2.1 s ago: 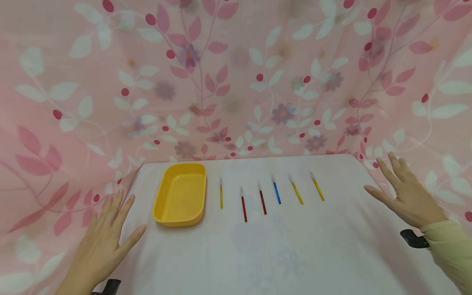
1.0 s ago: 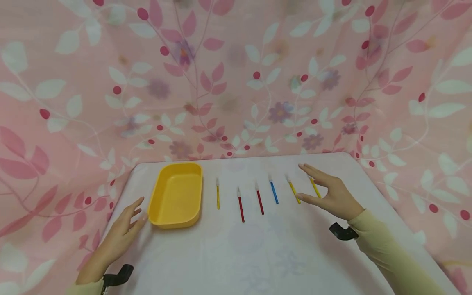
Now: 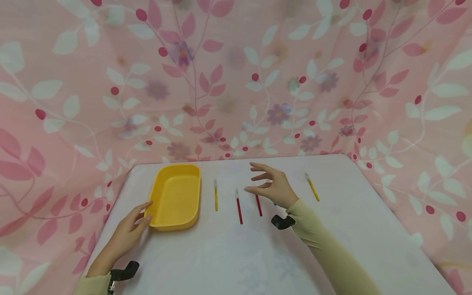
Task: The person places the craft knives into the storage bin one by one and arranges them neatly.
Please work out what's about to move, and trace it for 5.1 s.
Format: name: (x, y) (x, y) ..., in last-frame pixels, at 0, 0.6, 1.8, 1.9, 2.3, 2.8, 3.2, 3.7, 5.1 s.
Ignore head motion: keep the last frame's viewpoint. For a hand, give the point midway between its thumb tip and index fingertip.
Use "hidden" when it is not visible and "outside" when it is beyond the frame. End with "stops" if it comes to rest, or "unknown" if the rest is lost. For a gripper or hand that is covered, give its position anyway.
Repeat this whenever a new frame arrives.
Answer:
yellow craft knife: (216, 196) (216, 196) (216, 196) (216, 196) (216, 196) (218, 196) (219, 196) (218, 196) (205, 188)
right hand: (246, 177) (227, 179) (212, 186) (211, 186) (209, 188) (210, 190) (211, 190) (211, 190) (198, 177)

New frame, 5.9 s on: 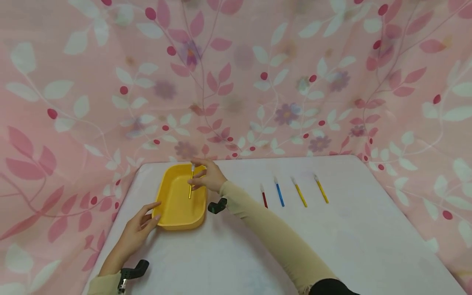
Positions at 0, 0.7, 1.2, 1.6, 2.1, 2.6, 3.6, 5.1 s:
yellow craft knife: (192, 181) (179, 185) (174, 190) (174, 192) stops
right hand: (186, 172) (175, 176) (171, 181) (169, 184) (169, 187) (168, 188) (169, 174) (224, 176)

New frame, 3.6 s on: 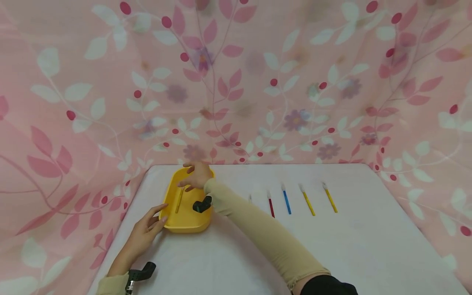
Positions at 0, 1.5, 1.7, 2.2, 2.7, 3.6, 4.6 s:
red craft knife: (250, 199) (250, 199) (250, 199) (250, 199) (250, 199) (250, 199) (260, 215)
right hand: (177, 176) (231, 180) (241, 182) (249, 195) (250, 204) (245, 205) (248, 207)

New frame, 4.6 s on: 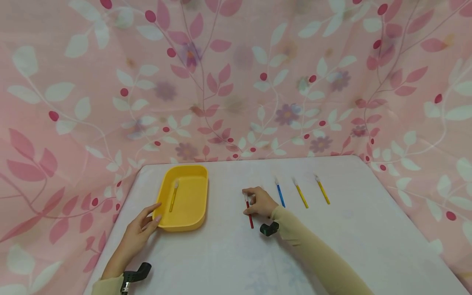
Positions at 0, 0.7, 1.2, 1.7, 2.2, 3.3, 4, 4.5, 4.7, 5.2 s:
red craft knife: (249, 211) (248, 211) (244, 210) (240, 209) (233, 205) (203, 190) (189, 183) (181, 185) (181, 186) (178, 190)
right hand: (241, 203) (242, 202) (239, 201) (233, 200) (225, 195) (197, 180) (184, 173) (177, 176) (176, 177) (174, 179)

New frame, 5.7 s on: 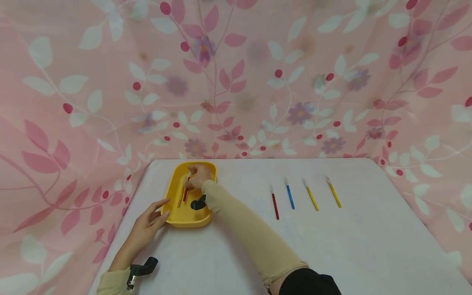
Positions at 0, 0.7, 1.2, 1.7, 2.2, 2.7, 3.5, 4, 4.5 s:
right hand: (183, 178) (181, 182) (181, 182) (180, 182) (181, 180) (178, 175) (173, 167) (182, 162) (204, 166)

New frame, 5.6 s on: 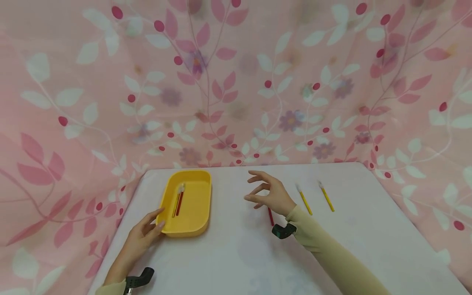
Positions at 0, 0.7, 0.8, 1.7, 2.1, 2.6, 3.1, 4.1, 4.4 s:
right hand: (245, 185) (262, 192) (263, 192) (265, 197) (264, 200) (262, 201) stops

